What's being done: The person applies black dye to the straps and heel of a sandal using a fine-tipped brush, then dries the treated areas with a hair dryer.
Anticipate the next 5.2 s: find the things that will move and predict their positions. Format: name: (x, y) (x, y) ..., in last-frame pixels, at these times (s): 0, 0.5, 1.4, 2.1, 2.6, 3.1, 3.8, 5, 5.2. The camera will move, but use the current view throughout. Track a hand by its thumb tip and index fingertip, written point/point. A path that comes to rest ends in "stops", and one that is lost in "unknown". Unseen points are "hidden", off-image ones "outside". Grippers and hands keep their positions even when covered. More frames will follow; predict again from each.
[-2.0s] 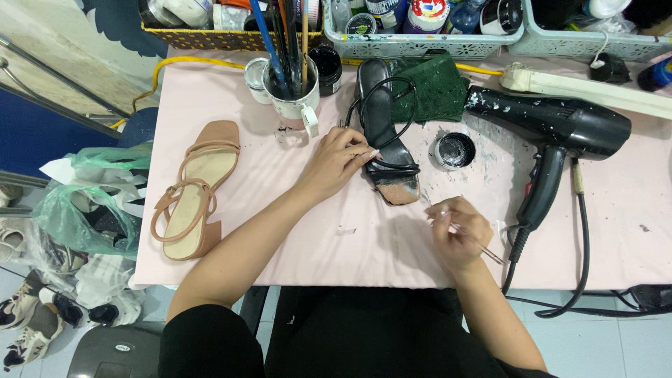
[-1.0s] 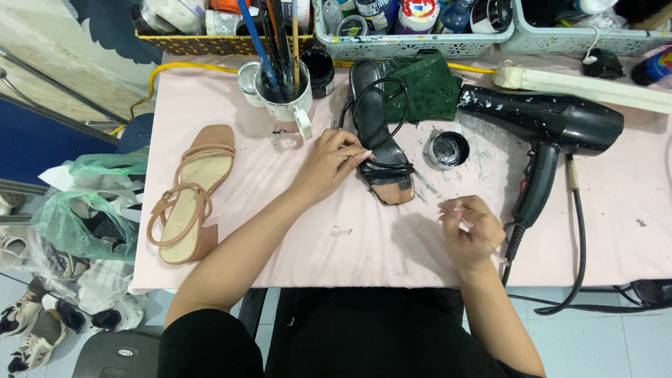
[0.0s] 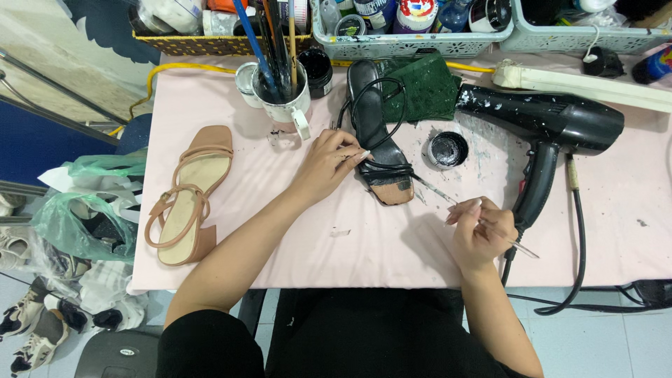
thin fine-tipped paintbrush: (475, 216) (477, 218) (463, 216) (456, 223) (493, 215) (496, 164) (519, 196) (458, 213) (459, 212)
right hand: (475, 200)/(478, 212) (480, 200)/(480, 214) (459, 197)/(466, 212) (448, 202)/(456, 216) (496, 197)/(499, 203) (484, 160)/(494, 159) (502, 180)/(509, 189) (445, 195)/(461, 208) (444, 195)/(460, 207)

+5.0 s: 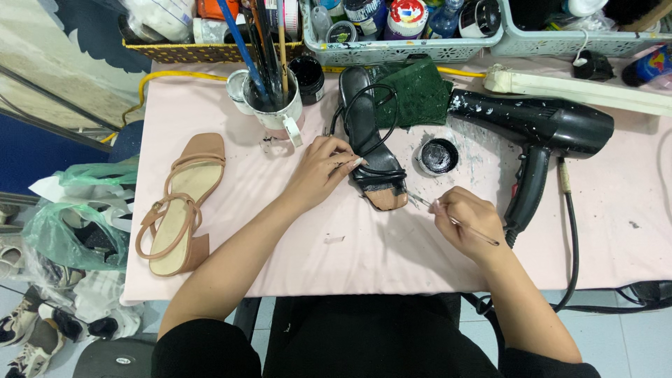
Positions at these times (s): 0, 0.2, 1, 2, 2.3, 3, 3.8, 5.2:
thin fine-tipped paintbrush: (452, 218) (452, 218) (455, 219) (444, 209) (450, 204) (501, 156) (498, 150) hidden
small open pot of black dye: (437, 158) (437, 158) (437, 158) (437, 158) (437, 158) (437, 158) (443, 153) (257, 159)
left hand: (355, 165)/(361, 161) (355, 166)/(360, 160) (355, 166)/(360, 161) (355, 166)/(359, 161) (354, 166)/(359, 161) (354, 169)/(360, 162) (439, 179)/(446, 106) (257, 138)/(256, 125)
right hand: (438, 201)/(454, 214) (437, 201)/(453, 213) (440, 203)/(456, 217) (428, 199)/(444, 207) (425, 192)/(441, 201) (496, 140)/(505, 153) (490, 139)/(500, 153) (261, 65)/(270, 49)

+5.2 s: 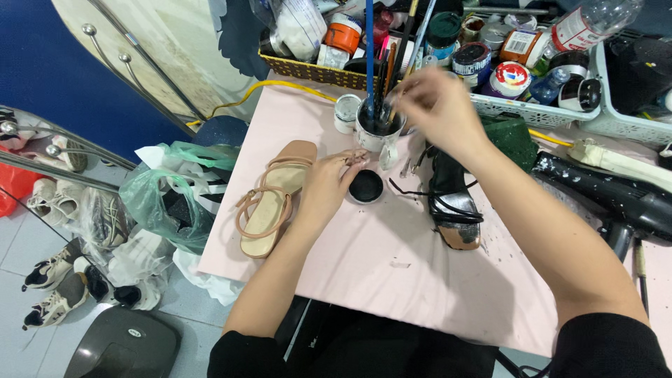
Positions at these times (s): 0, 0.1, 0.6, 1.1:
thick black-handled paintbrush: (402, 50) (402, 50) (425, 53) (452, 88)
right hand: (395, 105)/(403, 94) (406, 74)/(427, 67) (408, 74)/(422, 77) (420, 110)/(431, 106)

